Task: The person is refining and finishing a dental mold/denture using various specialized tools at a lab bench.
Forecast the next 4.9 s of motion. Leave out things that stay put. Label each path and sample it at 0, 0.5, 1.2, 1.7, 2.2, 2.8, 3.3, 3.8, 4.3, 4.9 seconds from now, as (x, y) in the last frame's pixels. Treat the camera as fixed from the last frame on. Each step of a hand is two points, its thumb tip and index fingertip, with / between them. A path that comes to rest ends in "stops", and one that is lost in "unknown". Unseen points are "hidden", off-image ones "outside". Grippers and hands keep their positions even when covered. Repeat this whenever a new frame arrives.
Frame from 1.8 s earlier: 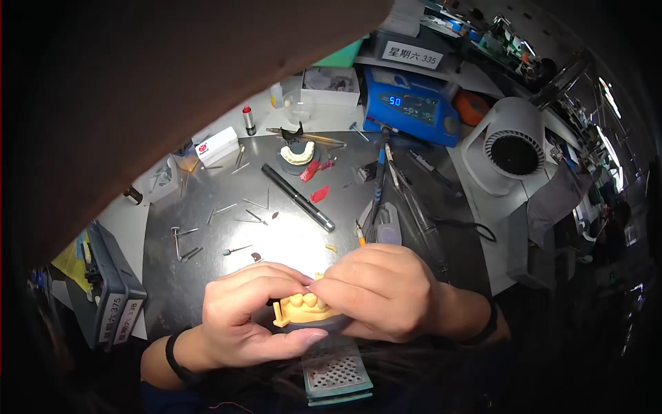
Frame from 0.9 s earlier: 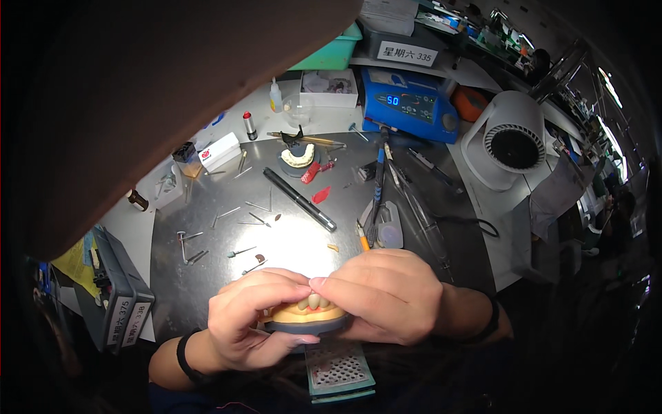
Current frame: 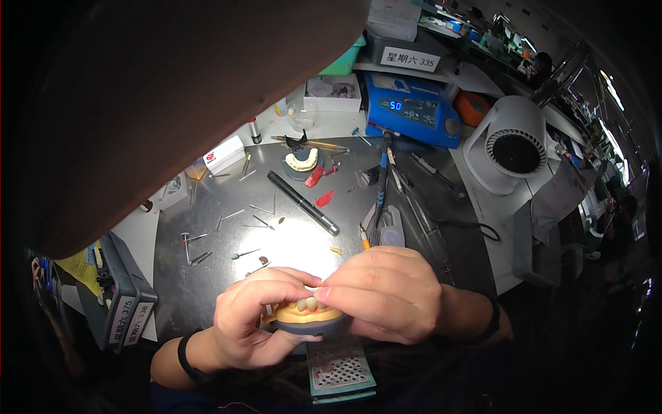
yellow dental arch model: (307, 316) (307, 313) (310, 313) (308, 297) (312, 321) (299, 322) stops
orange-handled brush: (365, 241) (365, 241) (365, 241) (365, 241) (365, 241) (365, 241) (365, 241) (375, 273) (365, 275) (428, 279)
small clear jar of tan paste: (197, 171) (197, 171) (197, 171) (197, 171) (197, 171) (197, 171) (197, 171) (197, 171) (197, 171) (227, 225)
black square lid: (190, 158) (190, 158) (190, 158) (190, 158) (190, 158) (190, 158) (190, 158) (190, 158) (190, 158) (235, 221)
left hand: (322, 331)/(307, 292) (319, 329)/(304, 292) (313, 327)/(305, 281) (322, 347)/(295, 239) (243, 365)/(303, 274) (229, 368)/(289, 274) (300, 352)/(303, 262) (295, 316)/(294, 273) (258, 270)/(236, 225) (196, 158)/(177, 151)
right hand: (331, 321)/(324, 291) (339, 316)/(323, 286) (339, 322)/(322, 286) (325, 348)/(321, 305) (347, 335)/(319, 284) (343, 341)/(316, 286) (349, 305)/(325, 262) (378, 243)/(381, 244) (370, 251)/(373, 250) (388, 260)/(381, 251)

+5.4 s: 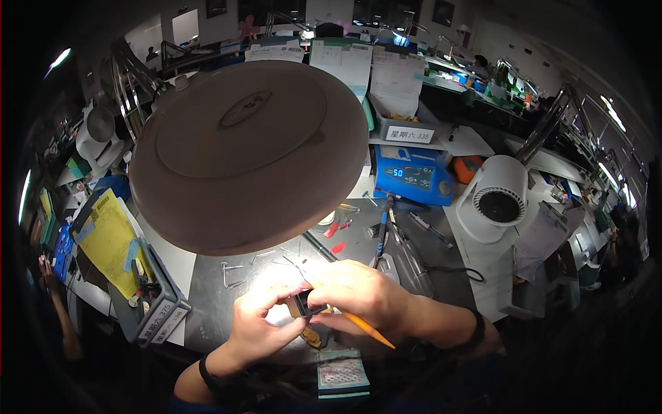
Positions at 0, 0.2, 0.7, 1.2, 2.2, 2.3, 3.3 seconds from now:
orange-handled brush: (357, 321) (358, 325) (387, 310) (404, 322) (357, 323) (365, 310) (391, 265)
small clear jar of tan paste: (295, 305) (297, 311) (297, 319) (298, 318) (298, 320) (293, 317) hidden
black square lid: (307, 302) (308, 309) (346, 293) hidden hidden hidden (369, 306)
left hand: (303, 318)/(301, 290) (306, 323)/(303, 295) (301, 332)/(301, 307) (297, 331)/(293, 310) (299, 332)/(296, 308) (292, 326)/(288, 303) (283, 298)/(273, 260)
right hand: (321, 322)/(317, 307) (326, 327)/(319, 312) (358, 314)/(355, 306) (361, 325)/(359, 309) (329, 336)/(324, 319) (334, 330)/(328, 312) (382, 267)/(375, 271)

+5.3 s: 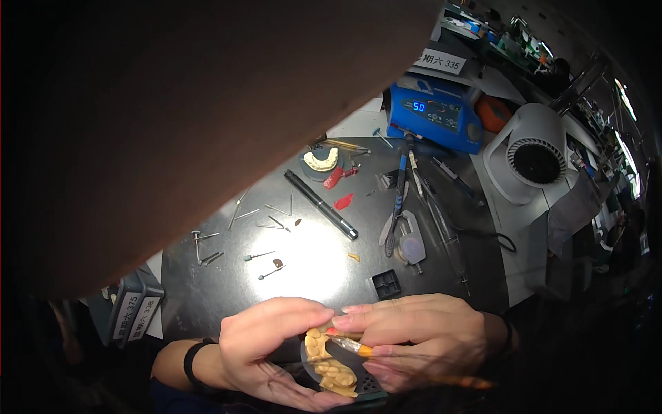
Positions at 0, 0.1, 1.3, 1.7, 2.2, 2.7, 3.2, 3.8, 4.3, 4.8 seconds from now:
yellow dental arch model: (331, 362) (331, 363) (331, 367) (330, 362) (332, 361) (333, 360) (333, 360) (329, 363) (330, 360) (318, 342)
orange-handled brush: (398, 361) (398, 364) (392, 370) (398, 364) (414, 365) (415, 365) (412, 365) (415, 362) (412, 363) (422, 286)
left hand: (337, 386)/(327, 311) (342, 391)/(332, 313) (337, 381)/(322, 314) (346, 385)/(331, 316) (347, 385)/(332, 316) (346, 384)/(333, 317) (347, 383)/(335, 317) (330, 387)/(325, 318) (331, 389)/(328, 316) (318, 391)/(316, 313)
right hand: (363, 356)/(379, 349) (363, 358)/(379, 352) (364, 374)/(361, 358) (360, 362)/(376, 351) (366, 355)/(385, 347) (364, 353)/(384, 344) (361, 355)/(380, 345) (363, 352)/(387, 347) (356, 351)/(380, 345) (421, 275)/(417, 266)

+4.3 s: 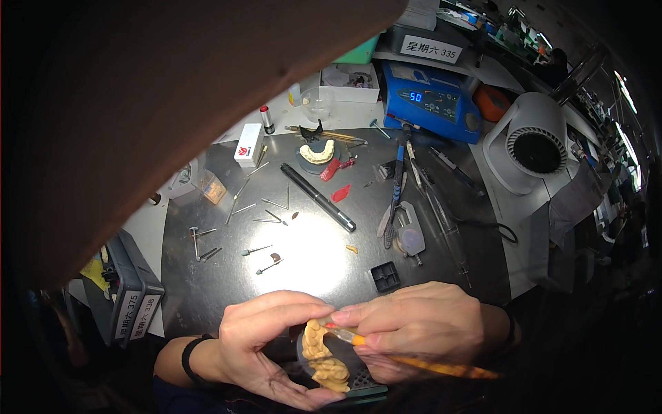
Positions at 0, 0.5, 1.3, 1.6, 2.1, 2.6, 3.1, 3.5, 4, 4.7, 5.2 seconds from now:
yellow dental arch model: (328, 356) (315, 337) (326, 343) (324, 345) (326, 352) (326, 354) (324, 353) (325, 353) (324, 353) (323, 351) (320, 349)
orange-handled brush: (412, 359) (422, 280) (405, 299) stops
black curing light pen: (318, 197) (318, 197) (315, 194) (347, 203) (447, 354) (442, 341) (443, 336) (448, 337) (446, 336) (446, 333) (447, 327)
left hand: (331, 385)/(326, 311) (317, 387)/(313, 308) (324, 382)/(327, 304) (323, 389)/(328, 306) (327, 387)/(328, 311) (327, 389)/(329, 311) (326, 389)/(328, 311) (325, 389)/(328, 312) (325, 388)/(326, 313) (325, 388)/(326, 311) (318, 390)/(325, 309)
right hand: (355, 347)/(378, 341) (421, 268)/(417, 258) (332, 209)/(343, 204) (355, 228)/(353, 220) (363, 349)/(347, 313) (371, 338)/(343, 314) (367, 336)/(343, 316) (366, 336)/(344, 318) (374, 334)/(345, 317) (375, 338)/(344, 314) (372, 337)/(346, 312)

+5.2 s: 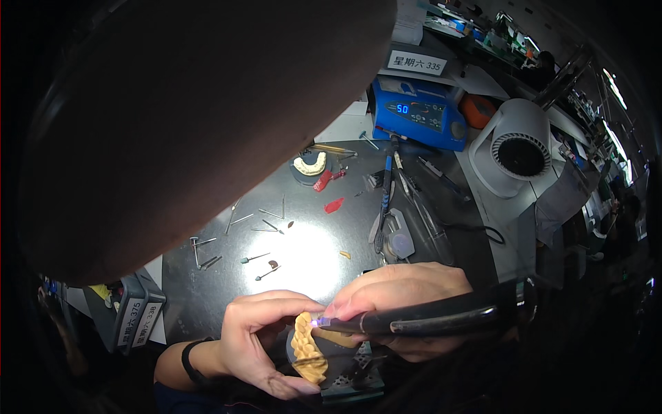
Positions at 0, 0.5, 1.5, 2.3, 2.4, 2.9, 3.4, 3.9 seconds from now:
black curing light pen: (430, 316) (433, 317) (434, 319) (365, 198) (382, 210) (396, 204) (402, 209) (402, 209)
left hand: (318, 387)/(322, 310) (316, 390)/(323, 311) (317, 391)/(325, 312) (316, 398)/(324, 315) (312, 402)/(324, 318) outside/(325, 320) (288, 409)/(318, 324) (307, 400)/(326, 321)
right hand: (366, 333)/(342, 307) (362, 338)/(342, 310) (364, 338)/(341, 310) (381, 241)/(382, 220) (391, 238)/(399, 232) (417, 231)/(421, 225) (408, 297)/(402, 290) (414, 285)/(409, 280)

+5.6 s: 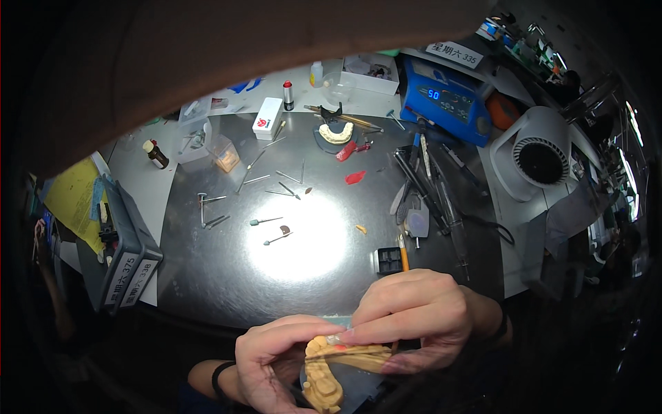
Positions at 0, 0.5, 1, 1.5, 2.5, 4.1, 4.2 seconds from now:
yellow dental arch model: (339, 367) (345, 369) (335, 342) (316, 297) (313, 289) (328, 275) (329, 275)
right hand: (380, 368)/(347, 339) (385, 362)/(351, 336) (381, 346)/(339, 305) (373, 316)/(326, 216) (343, 261)/(326, 215) (344, 236)/(338, 235) (344, 235)/(338, 236)

